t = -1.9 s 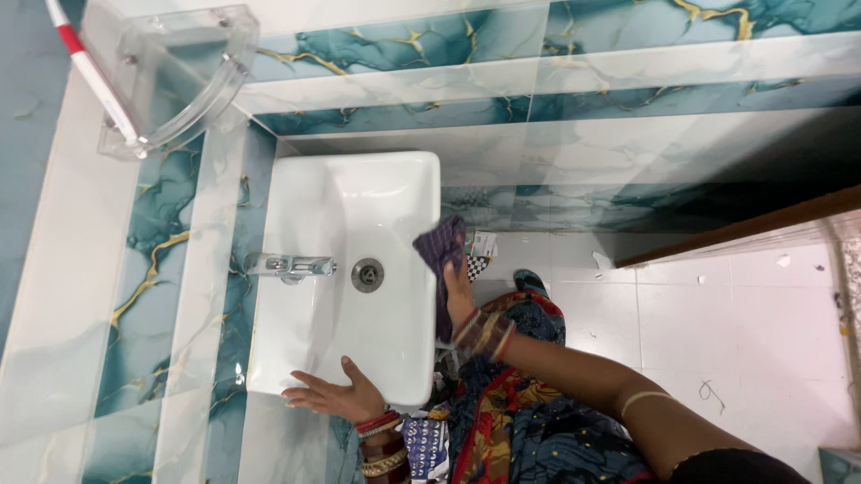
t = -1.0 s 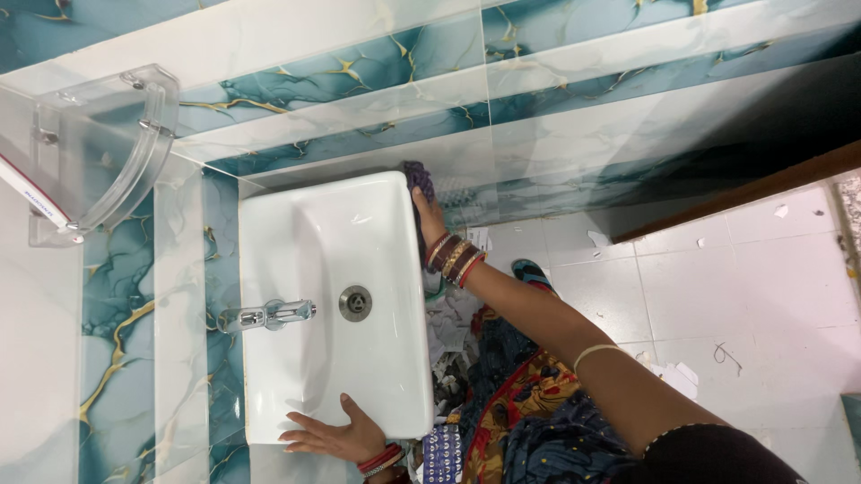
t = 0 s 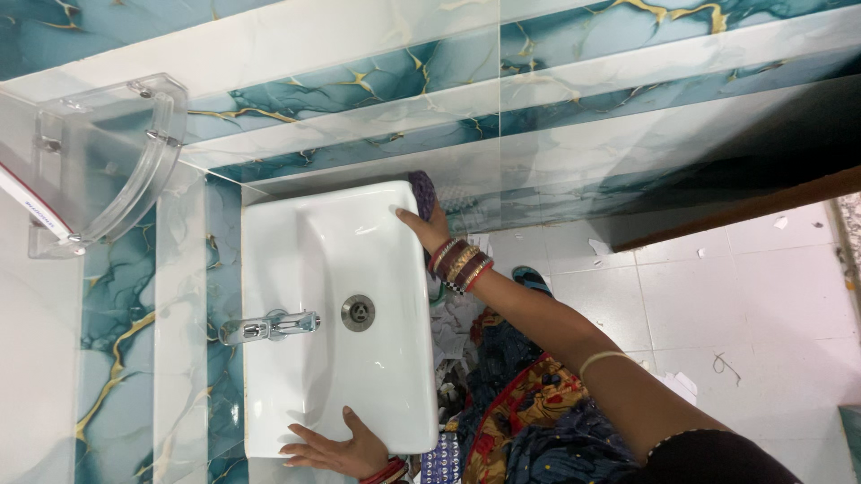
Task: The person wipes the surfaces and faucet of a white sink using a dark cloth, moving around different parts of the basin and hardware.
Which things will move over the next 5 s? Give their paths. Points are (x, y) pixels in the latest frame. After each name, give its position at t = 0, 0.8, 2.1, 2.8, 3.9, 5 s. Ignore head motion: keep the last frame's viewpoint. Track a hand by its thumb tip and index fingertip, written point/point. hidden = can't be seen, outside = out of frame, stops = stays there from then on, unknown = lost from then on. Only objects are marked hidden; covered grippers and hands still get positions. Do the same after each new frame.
dark purple checkered cloth: (422, 195) (425, 363) (438, 325) (439, 275) (400, 192) (432, 188)
left hand: (348, 412)/(293, 426) (346, 406)/(292, 421) (356, 400)/(303, 418) (357, 398)/(305, 416) (365, 392)/(315, 405) (361, 390)/(310, 405)
right hand: (399, 211)/(417, 195) (427, 382)/(437, 341) (427, 347)/(435, 310) (431, 281)/(426, 269) (377, 207)/(372, 179) (430, 197)/(434, 168)

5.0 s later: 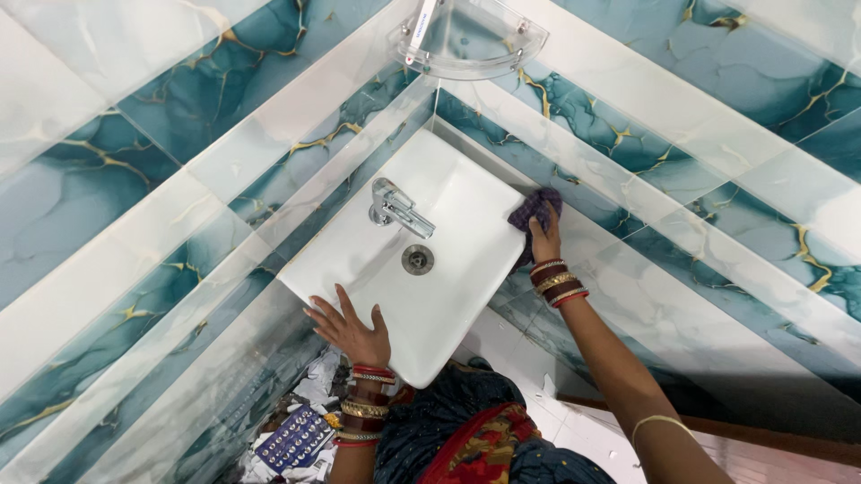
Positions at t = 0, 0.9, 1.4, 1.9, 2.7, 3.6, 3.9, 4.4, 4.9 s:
dark purple checkered cloth: (535, 211) (438, 337) outside (373, 413) (317, 334) (319, 334) (288, 297) (388, 388) (358, 364)
left hand: (377, 306)/(337, 284) (445, 423)/(406, 380) outside (378, 426)/(373, 397) (320, 345)/(326, 324) (341, 335)/(284, 339) (282, 307)/(269, 310) (391, 393)/(400, 377) (380, 361)/(311, 377)
right hand: (531, 216)/(546, 200) (460, 363)/(434, 313) (440, 328)/(422, 307) (452, 306)/(448, 303) (450, 305)/(446, 304) (453, 298)/(449, 296) (450, 301)/(446, 298) (454, 306)/(449, 305) (459, 304)/(454, 301)

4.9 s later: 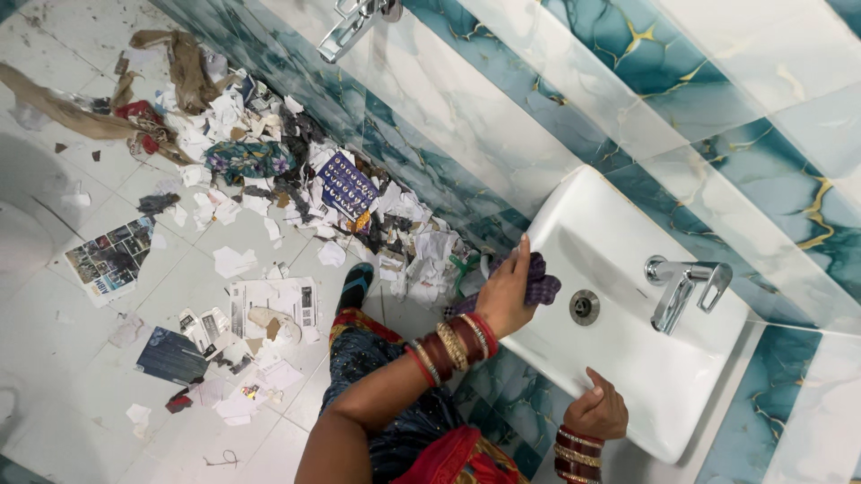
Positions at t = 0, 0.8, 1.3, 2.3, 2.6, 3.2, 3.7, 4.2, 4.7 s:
dark purple checkered cloth: (534, 281) (540, 262) (543, 256) (486, 295) (527, 284) (585, 181) (491, 258) (526, 375) (682, 449)
left hand: (534, 302)/(521, 233) (544, 283)/(525, 253) (544, 271)/(526, 246) (490, 298)/(479, 290) (529, 304)/(504, 257) (588, 180)/(563, 174) (492, 262)/(480, 265) (534, 356)/(533, 350) outside/(702, 458)
right hand: (603, 384)/(588, 372) (605, 384)/(587, 371) (604, 380)/(588, 368) (605, 381)/(591, 369) (604, 381)/(588, 370) (601, 384)/(589, 371) (607, 383)/(593, 368) (609, 380)/(613, 363) (708, 483)/(686, 419)

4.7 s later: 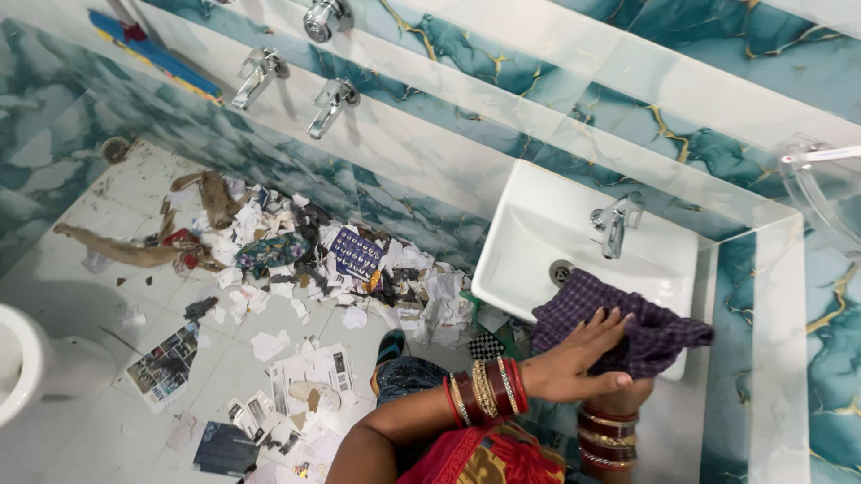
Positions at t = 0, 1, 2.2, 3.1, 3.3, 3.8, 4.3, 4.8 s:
dark purple checkered cloth: (619, 323) (530, 292) (520, 277) (507, 283) (547, 238) (529, 193) (643, 263) (544, 222)
left hand: (625, 379)/(624, 315) (501, 235)/(490, 197) (506, 234)/(495, 202) (505, 226)/(497, 201) (506, 235)/(495, 203) (500, 246)/(490, 206) stops
right hand: (654, 346)/(629, 311) (519, 303)/(530, 289) (511, 283)/(519, 281) (507, 292)/(509, 285) (546, 253)/(552, 244) (497, 207)/(510, 188) (630, 284)/(613, 268) (527, 243)/(511, 227)

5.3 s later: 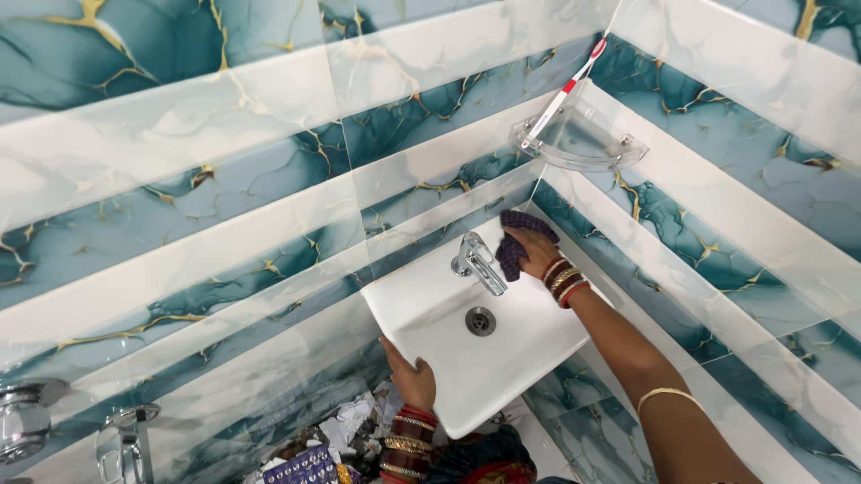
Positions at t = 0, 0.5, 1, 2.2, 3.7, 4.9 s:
dark purple checkered cloth: (522, 241) (520, 234) (528, 284) (474, 383) (566, 333) (584, 312)
right hand: (522, 257)/(507, 228) (516, 247)/(506, 224) (509, 308)/(513, 274) (478, 393)/(479, 384) (560, 344)/(584, 325) (559, 328)/(583, 295)

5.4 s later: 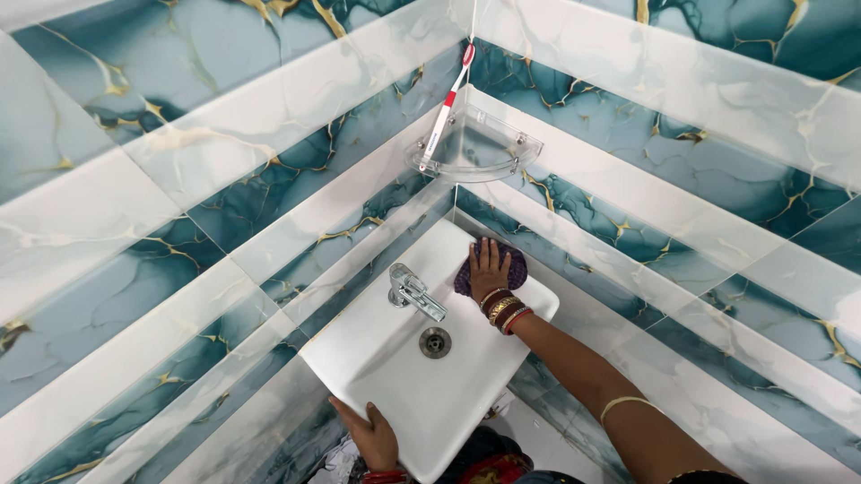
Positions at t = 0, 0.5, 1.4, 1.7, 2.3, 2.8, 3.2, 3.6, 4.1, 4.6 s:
dark purple checkered cloth: (490, 269) (434, 389) (448, 342) (415, 411) (430, 482) (426, 460) (426, 457) (438, 429) (429, 449) (458, 443)
left hand: (369, 404)/(327, 400) (366, 396)/(329, 392) outside outside outside outside outside (408, 413)/(390, 380) (407, 465)/(429, 402) (410, 445)/(431, 423)
right hand: (473, 270)/(472, 241) (428, 423)/(404, 396) (447, 379)/(419, 349) (429, 445)/(391, 414) (457, 477)/outside (443, 475)/(398, 456) outside/(396, 458) (443, 464)/(421, 455) (414, 472)/(425, 441) (431, 462)/(439, 449)

